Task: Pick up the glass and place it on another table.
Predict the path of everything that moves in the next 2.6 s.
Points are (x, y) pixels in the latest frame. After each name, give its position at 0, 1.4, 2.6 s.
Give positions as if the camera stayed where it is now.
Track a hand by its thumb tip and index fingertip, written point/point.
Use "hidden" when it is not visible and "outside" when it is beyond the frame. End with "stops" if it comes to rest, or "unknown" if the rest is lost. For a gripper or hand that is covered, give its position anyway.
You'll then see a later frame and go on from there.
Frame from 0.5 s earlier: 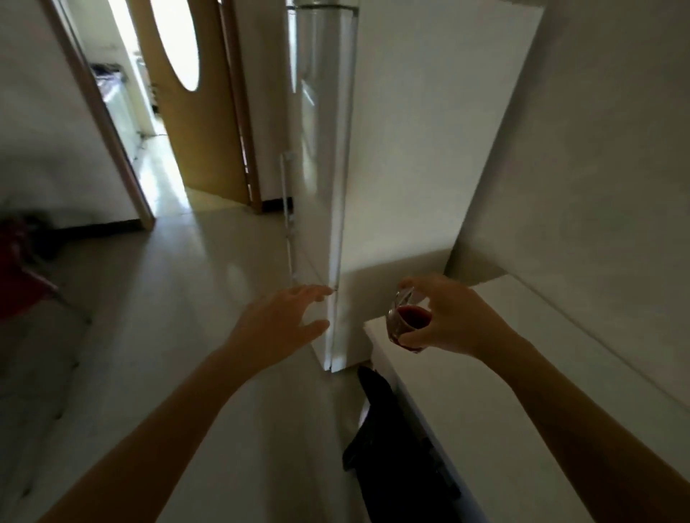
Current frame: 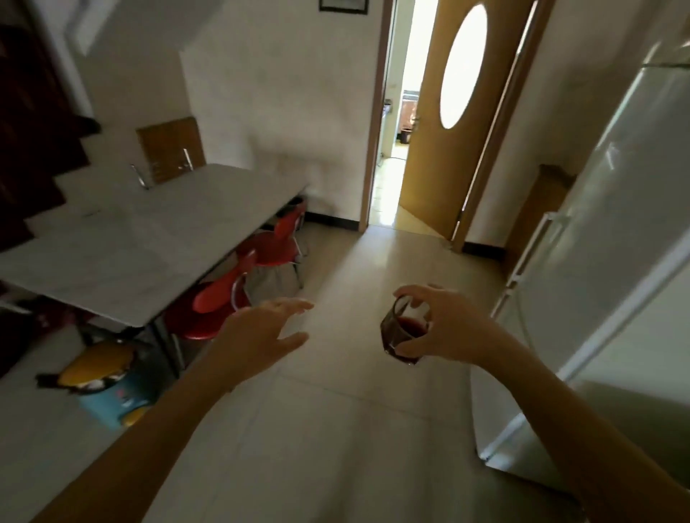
small glass of dark red drink: (405, 329) (200, 216) (191, 225)
left hand: (308, 335)/(314, 302) (170, 223)/(159, 218) (178, 226)/(166, 226)
right hand: (393, 351)/(390, 294) (201, 221)/(187, 210) (197, 231)/(182, 218)

